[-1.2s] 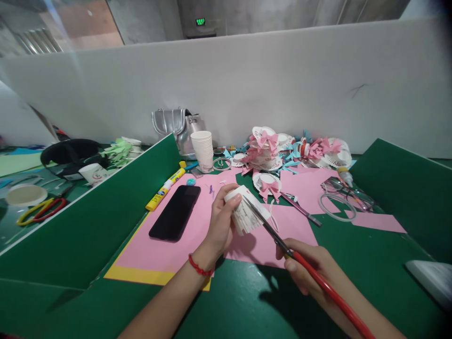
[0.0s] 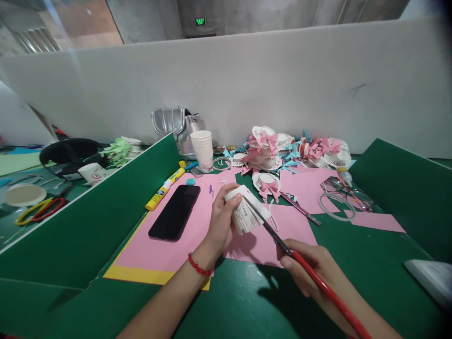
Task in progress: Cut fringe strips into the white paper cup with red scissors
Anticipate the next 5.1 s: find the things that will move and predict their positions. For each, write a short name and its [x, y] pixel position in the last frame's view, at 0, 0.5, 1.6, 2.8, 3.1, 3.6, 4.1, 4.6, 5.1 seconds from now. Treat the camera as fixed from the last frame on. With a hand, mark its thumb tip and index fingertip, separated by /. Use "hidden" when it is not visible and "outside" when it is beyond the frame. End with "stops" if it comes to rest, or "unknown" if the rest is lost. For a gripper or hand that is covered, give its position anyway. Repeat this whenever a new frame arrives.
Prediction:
right hand: [270, 256]/[290, 275] [268, 254]/[289, 274] [289, 280]/[274, 253] [299, 264]/[281, 266] [288, 262]/[287, 269] [280, 259]/[290, 273] [279, 253]/[292, 273] [278, 252]/[296, 276] [276, 254]/[291, 273]

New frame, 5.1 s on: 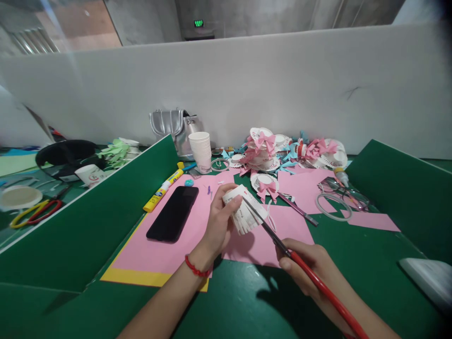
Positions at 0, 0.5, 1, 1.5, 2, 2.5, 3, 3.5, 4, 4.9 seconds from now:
white fringed paper cup: [244, 209] [229, 200] [243, 205] [242, 206] [246, 208] stops
left hand: [243, 196]/[236, 189] [229, 187]/[223, 183] [244, 197]/[234, 187] [242, 194]/[232, 186] [245, 195]/[237, 188] [240, 191]/[237, 189] [241, 192]/[237, 190] [241, 192]/[238, 190] [241, 192]/[238, 189] [246, 195]/[237, 190]
right hand: [273, 254]/[288, 274] [295, 280]/[271, 263] [296, 278]/[271, 263] [286, 284]/[269, 253] [284, 278]/[269, 253] [285, 268]/[270, 252] [287, 256]/[276, 263] [277, 253]/[284, 269] [274, 251]/[284, 270] [269, 265]/[273, 261]

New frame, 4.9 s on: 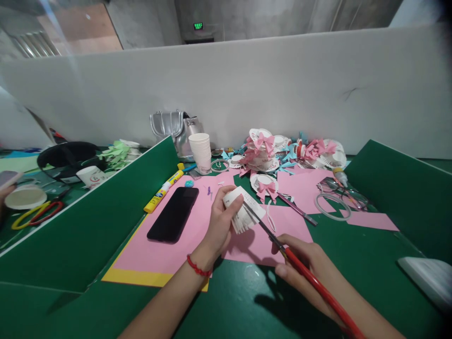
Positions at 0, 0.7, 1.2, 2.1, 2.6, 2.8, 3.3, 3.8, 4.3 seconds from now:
right hand: [268, 263]/[272, 260] [301, 276]/[268, 250] [296, 273]/[270, 256] [282, 278]/[268, 254] [287, 260]/[272, 259] [285, 260]/[273, 259] [282, 258]/[275, 265] [273, 254]/[283, 270] [274, 252]/[285, 273]

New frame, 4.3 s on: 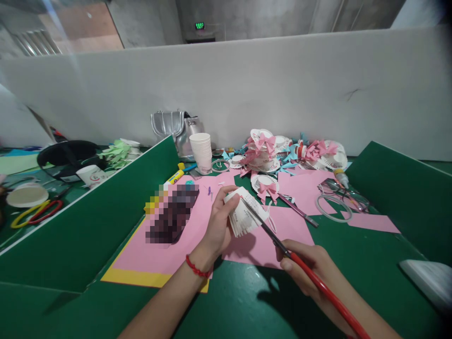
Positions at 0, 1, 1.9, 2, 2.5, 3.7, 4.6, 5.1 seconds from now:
right hand: [276, 254]/[287, 275] [295, 281]/[268, 250] [297, 281]/[268, 249] [299, 279]/[269, 253] [290, 264]/[271, 261] [283, 258]/[280, 268] [283, 257]/[277, 268] [281, 254]/[282, 271]

